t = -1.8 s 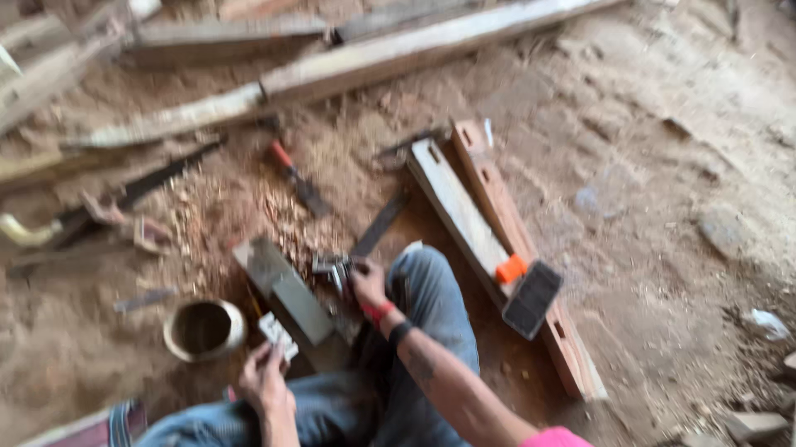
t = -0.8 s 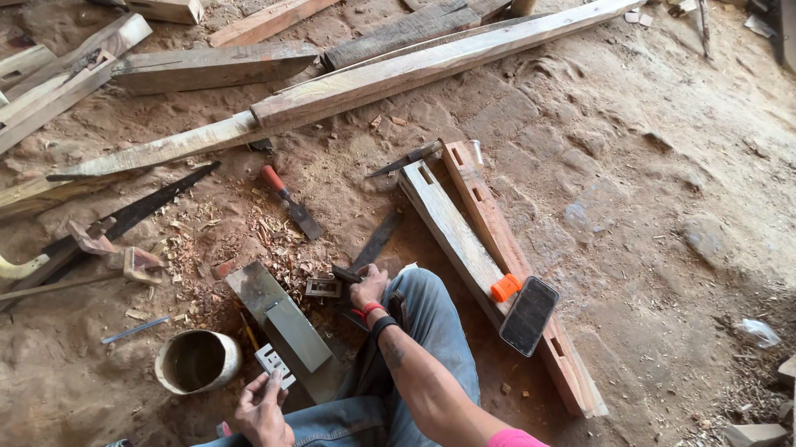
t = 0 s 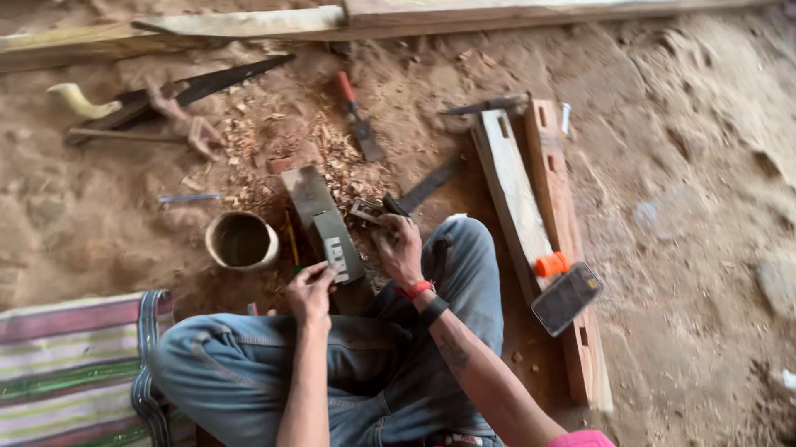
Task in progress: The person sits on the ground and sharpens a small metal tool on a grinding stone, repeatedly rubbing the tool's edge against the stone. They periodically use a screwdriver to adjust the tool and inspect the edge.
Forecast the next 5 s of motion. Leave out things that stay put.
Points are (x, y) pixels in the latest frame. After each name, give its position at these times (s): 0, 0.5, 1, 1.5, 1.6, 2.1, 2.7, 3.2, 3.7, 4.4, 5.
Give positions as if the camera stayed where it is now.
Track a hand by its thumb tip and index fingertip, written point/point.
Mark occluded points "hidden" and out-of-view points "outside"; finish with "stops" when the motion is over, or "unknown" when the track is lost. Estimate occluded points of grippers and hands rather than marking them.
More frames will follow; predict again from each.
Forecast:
slotted metal planer blade: (336, 260) (335, 249) (331, 246) (330, 242) (329, 236) (324, 232) (318, 226) stops
left hand: (334, 264)/(328, 261) (336, 261)/(326, 256) (331, 270)/(330, 249) (337, 276)/(337, 257) (334, 272)/(333, 255) (336, 266)/(335, 258) (334, 272)/(333, 255) (338, 275)/(337, 258) (336, 277)/(335, 259) (343, 295)/(342, 282) (337, 265)/(335, 249)
right hand: (377, 233)/(381, 220) (343, 267)/(335, 241) (344, 273)/(330, 248) (344, 262)/(330, 231) (338, 261)/(322, 231) (341, 254)/(329, 224) (340, 258)/(327, 223) (345, 263)/(332, 232) (340, 259)/(329, 227) (346, 286)/(335, 254) (340, 252)/(328, 220)

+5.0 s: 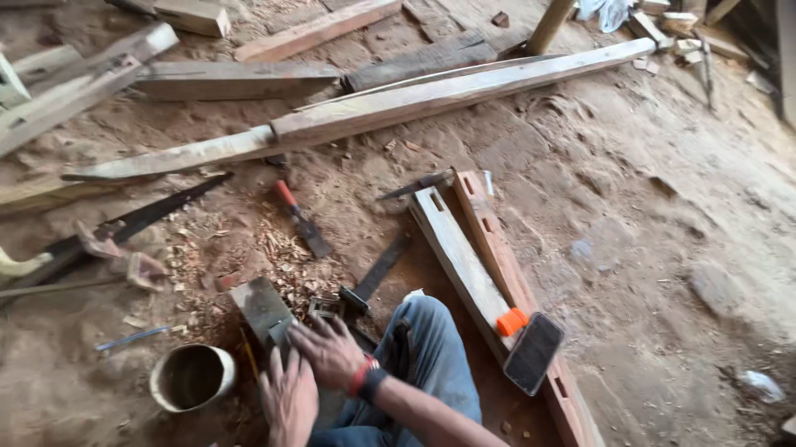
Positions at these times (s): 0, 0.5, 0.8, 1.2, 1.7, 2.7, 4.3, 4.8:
left hand: (306, 375)/(301, 358) (306, 381)/(301, 360) (315, 398)/(312, 385) (306, 382)/(302, 363) (303, 386)/(299, 363) (303, 381)/(296, 352) (312, 392)/(306, 354) (302, 383)/(302, 343)
right hand: (306, 362)/(289, 332) (307, 363)/(291, 332) (319, 388)/(304, 356) (306, 373)/(293, 339) (307, 373)/(291, 340) (299, 370)/(286, 341) (449, 323)/(450, 284) (321, 368)/(304, 346)

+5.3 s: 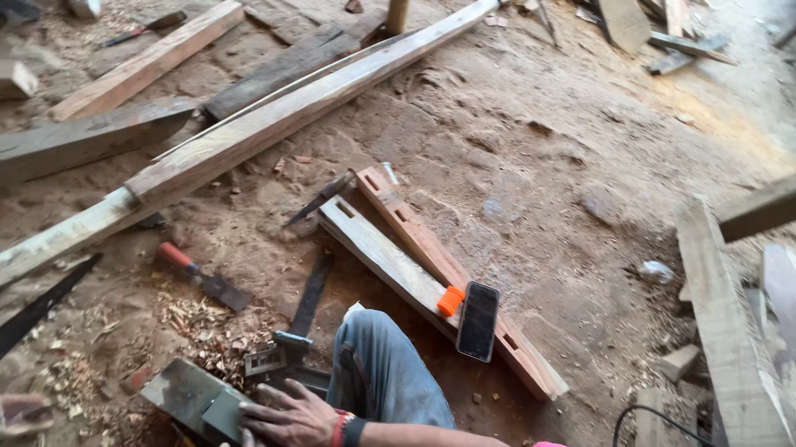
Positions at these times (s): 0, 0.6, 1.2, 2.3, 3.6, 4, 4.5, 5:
left hand: (263, 441)/(248, 410) (271, 444)/(254, 418) outside/(259, 427) (257, 442)/(241, 417) outside/(267, 443) outside/(251, 427) outside/(251, 427) outside/(251, 428)
right hand: (273, 442)/(246, 423) (281, 444)/(246, 420) (276, 433)/(242, 412) (261, 414)/(227, 401) (287, 438)/(249, 425) (271, 424)/(234, 410) stops

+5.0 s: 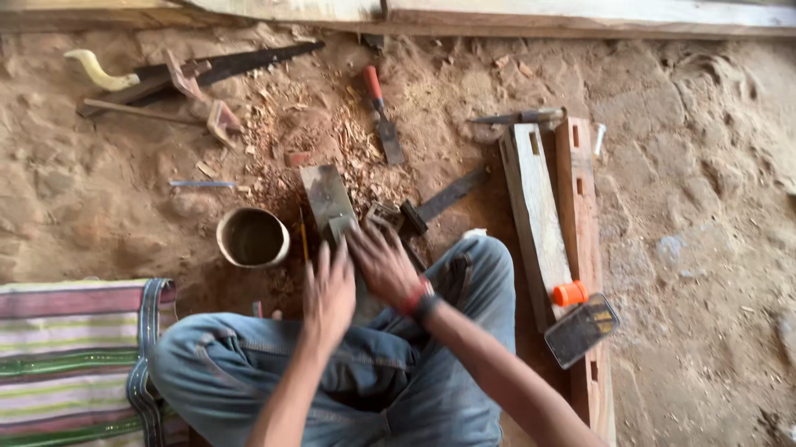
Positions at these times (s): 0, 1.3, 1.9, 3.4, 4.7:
slotted metal planer blade: (343, 230) (341, 219) (358, 224) (381, 263) (389, 227)
metal blade-setting gauge block: (408, 257) (408, 257) (403, 210) (387, 255) (398, 222)
green and yellow screwdriver: (305, 241) (305, 241) (305, 241) (305, 241) (336, 286)
left hand: (346, 278)/(346, 257) (351, 232)/(325, 207) (352, 227)/(343, 208) (372, 258)/(371, 253) (324, 322)/(320, 299)
right hand: (363, 267)/(349, 237) (407, 216)/(425, 186) (404, 207)/(400, 210) (382, 236)/(371, 242) (399, 222)/(395, 198)

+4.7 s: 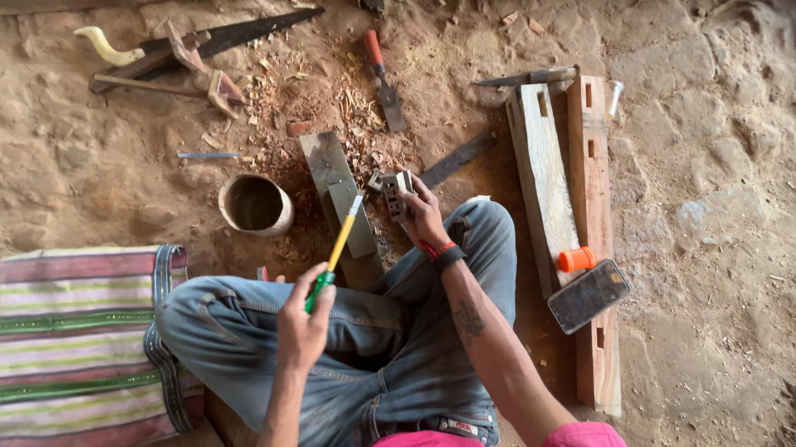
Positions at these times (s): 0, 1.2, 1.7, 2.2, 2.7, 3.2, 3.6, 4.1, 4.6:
green and yellow screwdriver: (336, 252) (357, 253) (344, 253) (342, 244) (345, 243) (359, 265) (358, 264) (357, 262) (345, 259)
left hand: (326, 288)/(322, 266) (350, 282)/(345, 261) (335, 278)/(333, 260) (327, 275)/(326, 257) (335, 279)/(339, 257) (353, 295)/(350, 273) (355, 293)/(352, 271) (353, 290)/(350, 269) (333, 280)/(332, 259)
right hand: (402, 190)/(398, 167) (399, 193)/(397, 168) (388, 201)/(385, 176) (387, 204)/(381, 181) (386, 201)/(381, 178) (402, 191)/(400, 165) (397, 195)/(401, 161) (394, 198)/(398, 163) (388, 206)/(387, 169)

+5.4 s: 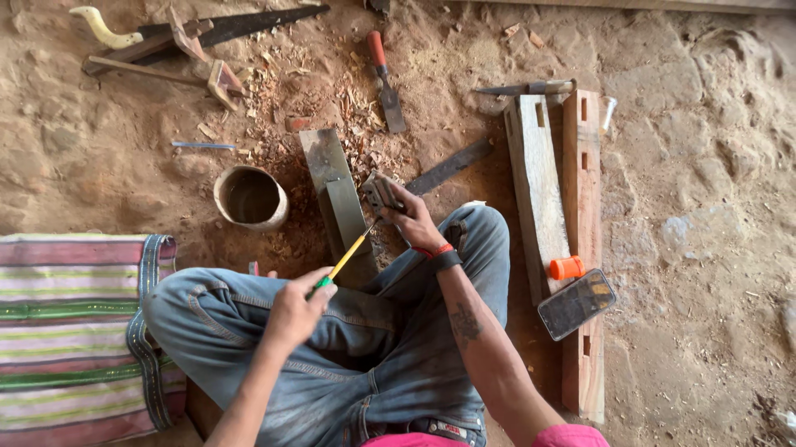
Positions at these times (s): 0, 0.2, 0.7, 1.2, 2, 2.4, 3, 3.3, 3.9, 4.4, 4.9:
slotted metal planer blade: (374, 197) (379, 194) hidden hidden (346, 256) (347, 261) (339, 240) (349, 214) (346, 208) (346, 212) (343, 205)
metal blade-setting gauge block: (386, 192) (391, 190) (432, 175) (419, 180) (350, 243) (350, 245) (393, 219) (397, 221) (404, 226) stops
green and yellow screwdriver: (343, 260) (346, 255) (290, 231) (305, 235) (302, 209) (302, 209) (302, 209) (302, 209) hidden hidden hidden
left hand: (334, 283)/(334, 267) (338, 283)/(336, 262) (319, 242)/(287, 217) (337, 257)/(314, 230) (314, 243)/(360, 244) (318, 249)/(354, 247) (334, 253)/(337, 230) (352, 241)/(347, 207) (339, 236)/(336, 220) (332, 238)/(330, 227) (329, 225)/(332, 213)
right hand: (381, 211)/(380, 173) (384, 205)/(384, 168) (418, 172)/(436, 147) (416, 181)/(424, 156) (363, 247)/(352, 216) (367, 249)/(357, 221) (394, 218)/(390, 199) (376, 239)/(371, 213) (352, 272)/(353, 220) (339, 279)/(350, 221) (329, 276)/(346, 216)

